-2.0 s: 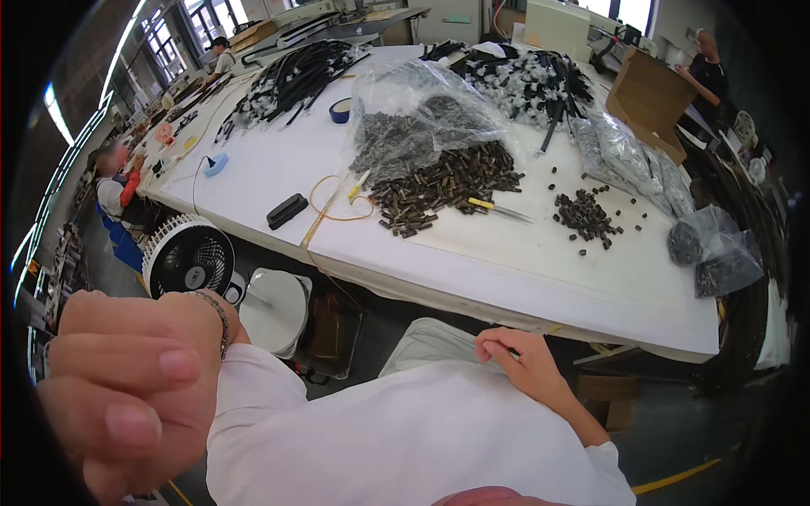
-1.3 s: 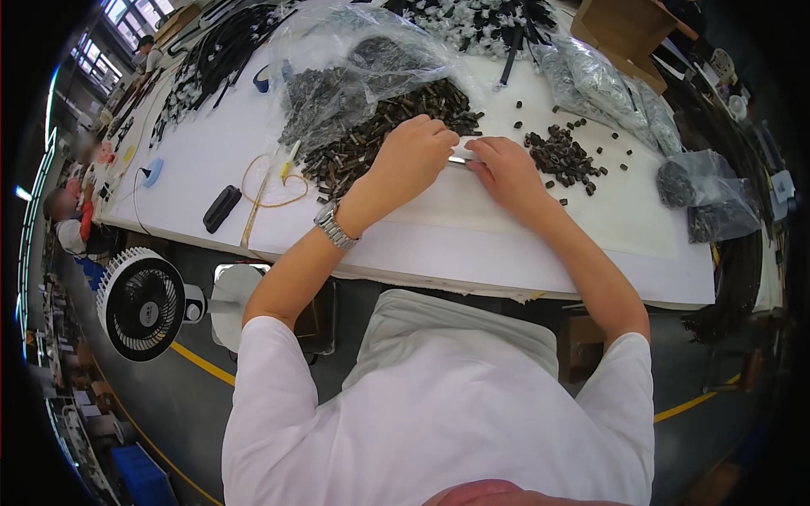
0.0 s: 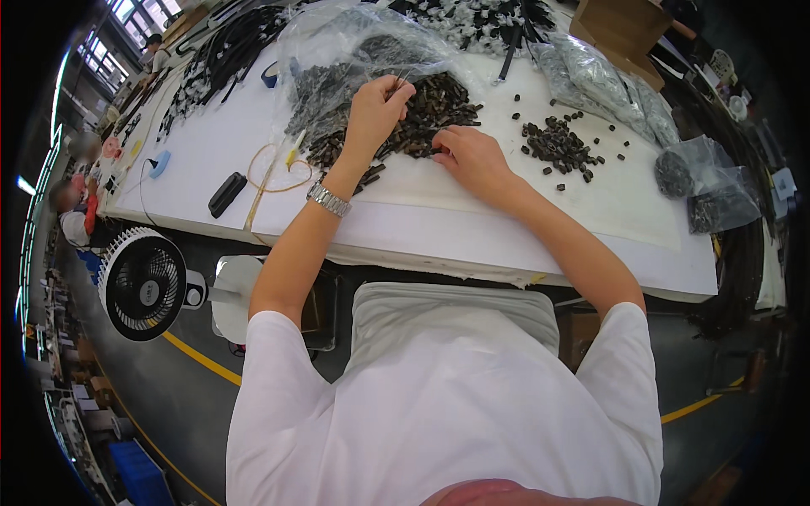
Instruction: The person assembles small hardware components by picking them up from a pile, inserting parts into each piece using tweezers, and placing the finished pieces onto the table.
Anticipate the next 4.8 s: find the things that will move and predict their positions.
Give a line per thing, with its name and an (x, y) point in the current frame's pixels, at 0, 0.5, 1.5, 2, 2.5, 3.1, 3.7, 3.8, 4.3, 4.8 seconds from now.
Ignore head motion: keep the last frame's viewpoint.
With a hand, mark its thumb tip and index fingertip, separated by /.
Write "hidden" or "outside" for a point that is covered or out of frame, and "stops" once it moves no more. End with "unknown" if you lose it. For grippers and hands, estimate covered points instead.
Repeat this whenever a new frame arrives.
metal tweezers with yellow end: (397, 83) (418, 110) (453, 116) (457, 124) (455, 129) (457, 127) (480, 129) (481, 128) (488, 139) (494, 149)
small dark hardware piece: hidden (449, 130) (482, 132) (476, 147) (472, 153) (480, 149) hidden hidden hidden hidden
left hand: (408, 89)/(407, 97) (439, 116)/(439, 115) (473, 125)/(475, 129) (473, 143)/(473, 147) (469, 151)/(466, 156) (476, 150)/(474, 153) (483, 141)/(475, 144) (481, 138)/(473, 142) (487, 141)/(479, 139) (487, 155)/(481, 144)
right hand: (438, 155)/(441, 146) (454, 134)/(455, 138) (495, 122)/(485, 127) (485, 134)/(478, 141) (477, 143)/(475, 150) (484, 137)/(479, 144) (494, 134)/(494, 144) (494, 135)/(494, 146) (503, 129)/(496, 126) (501, 130)/(494, 137)

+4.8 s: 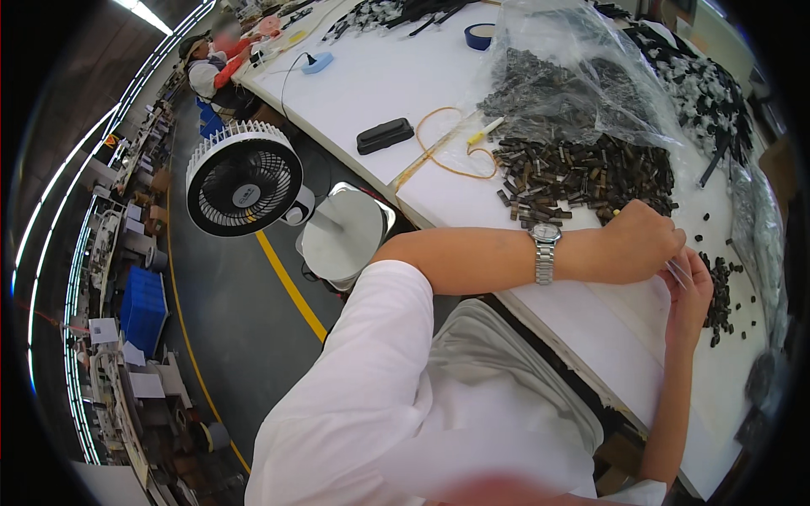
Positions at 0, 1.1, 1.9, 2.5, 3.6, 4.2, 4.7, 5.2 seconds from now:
metal tweezers with yellow end: (672, 267) (650, 222) (653, 231) (650, 205) (647, 202) (664, 210) (663, 245) (661, 250)
small dark hardware piece: hidden (663, 261) (663, 238) (679, 242) (665, 240) (686, 243) (684, 247) (682, 252)
left hand: (660, 263)/(662, 249) (664, 255)/(659, 252) (658, 242)/(653, 232) (675, 232)/(676, 237) (662, 232)/(660, 229) (664, 217)/(664, 217) (666, 256)/(672, 247) (662, 262)/(667, 255)
right hand: (683, 246)/(672, 246) (669, 264)/(663, 263) (667, 242)/(667, 244) (687, 250)/(689, 237) (672, 248)/(665, 237) (690, 256)/(687, 243) (683, 258)/(688, 249) (680, 262)/(688, 254)

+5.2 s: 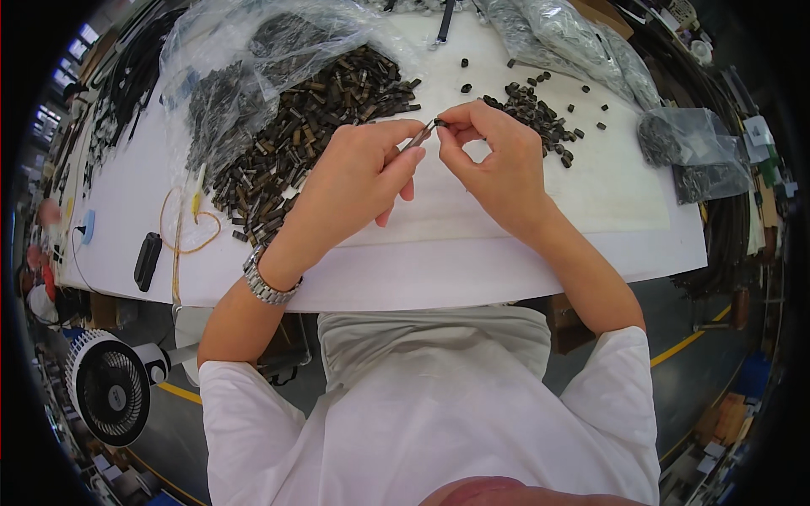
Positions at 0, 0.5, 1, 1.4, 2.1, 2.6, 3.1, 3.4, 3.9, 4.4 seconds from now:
small dark hardware piece: (440, 123) (426, 129) (430, 130) (429, 143) (432, 134) (433, 136) (424, 147) (430, 144) (425, 142) (420, 136)
left hand: (422, 153)/(429, 138) (414, 148)/(418, 141) (402, 138)/(415, 130) (407, 154)/(406, 168) (406, 149)/(404, 157) (405, 151)/(410, 152) (405, 155)/(404, 166) (412, 151)/(411, 175) (407, 142)/(410, 175) (405, 144)/(406, 161)
right hand: (446, 133)/(449, 119) (430, 139)/(431, 120) (435, 136)/(431, 121) (439, 142)/(425, 138) (437, 143)/(439, 132) (436, 145)/(437, 132) (436, 146)/(420, 143) (447, 138)/(421, 137) (433, 150)/(417, 140) (428, 149)/(422, 148)

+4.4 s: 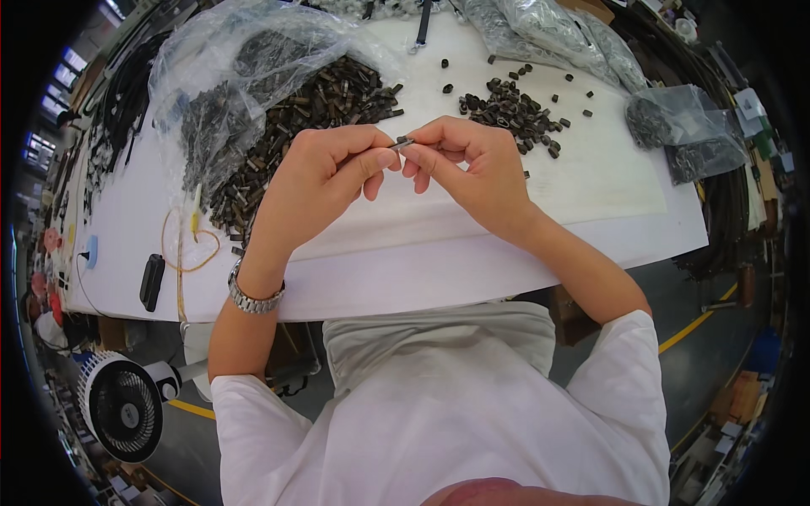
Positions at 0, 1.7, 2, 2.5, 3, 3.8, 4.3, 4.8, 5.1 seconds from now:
metal tweezers with yellow end: (387, 149) (370, 153) (368, 155) (361, 144) (369, 147) (332, 120) (358, 113) (354, 101) (365, 113)
left hand: (389, 151)/(392, 167) (399, 149)/(391, 142) (385, 154)/(384, 148) (388, 145)/(388, 142) (399, 149)/(394, 146) (370, 115)/(375, 121) (393, 113)/(387, 106) (386, 92)/(386, 92) (394, 108)/(399, 111)
right hand: (412, 154)/(407, 153) (417, 157)/(410, 138) (412, 157)/(406, 148) (416, 146)/(406, 147) (416, 145)/(406, 145) (453, 128)/(448, 126) (408, 183)/(408, 189) (428, 121)/(420, 138) (411, 105)/(401, 113)

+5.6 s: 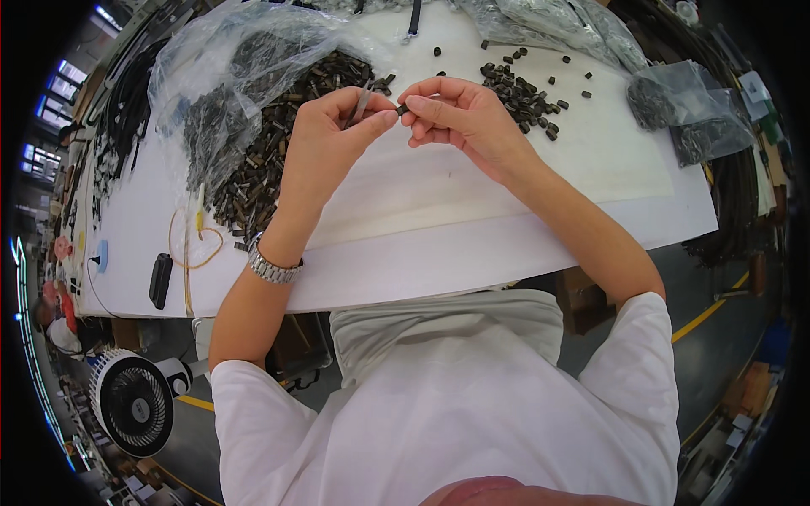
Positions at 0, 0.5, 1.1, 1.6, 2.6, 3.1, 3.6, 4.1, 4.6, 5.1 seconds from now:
metal tweezers with yellow end: (358, 110) (354, 122) (364, 129) (354, 119) (359, 129) (370, 135) (362, 137) (373, 133) (397, 146) (362, 126)
small dark hardware piece: (401, 110) (402, 128) (404, 140) (394, 116) (406, 129) (404, 146) (388, 131) (394, 120) (399, 122) (403, 125)
left hand: (391, 115)/(387, 114) (393, 125)/(394, 129) (397, 133)/(395, 138) (388, 118)/(383, 124) (393, 133)/(391, 135) (395, 144)/(387, 154) (380, 126)/(371, 134) (383, 128)/(378, 125) (393, 138)/(390, 128) (392, 120)/(390, 118)
right hand: (415, 100)/(405, 105) (413, 108)/(409, 118) (405, 117)/(406, 126) (410, 114)/(403, 119) (413, 108)/(408, 119) (401, 129)/(406, 142) (392, 123)/(404, 136) (406, 112)/(403, 121) (410, 111)/(398, 120) (412, 121)/(404, 123)

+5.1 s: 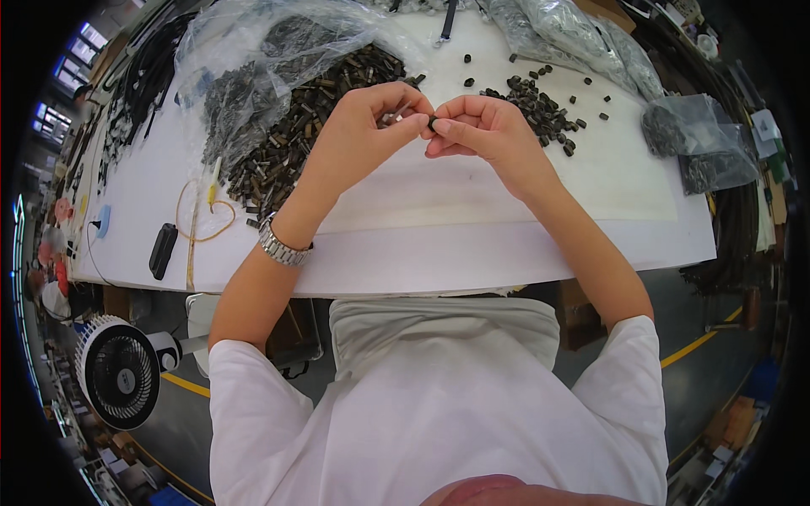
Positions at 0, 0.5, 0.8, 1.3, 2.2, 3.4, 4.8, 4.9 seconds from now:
metal tweezers with yellow end: (392, 119) (413, 125) (422, 124) (412, 102) (393, 113) (372, 109) (420, 126) (419, 126)
small dark hardware piece: (432, 123) (447, 145) (448, 130) (449, 107) (425, 107) (428, 120) (449, 109) (446, 111)
left hand: (422, 117)/(420, 114) (442, 149)/(439, 146) (439, 166)/(431, 161) (436, 111)/(435, 112) (415, 111)/(414, 99) (415, 111)/(419, 111) (419, 138)/(422, 123) (417, 134)/(420, 117)
right hand: (442, 120)/(433, 121) (451, 142)/(450, 143) (446, 153)/(443, 152) (457, 110)/(458, 105) (436, 114)/(430, 100) (436, 128)/(429, 133) (450, 120)/(454, 117) (450, 120)/(452, 118)

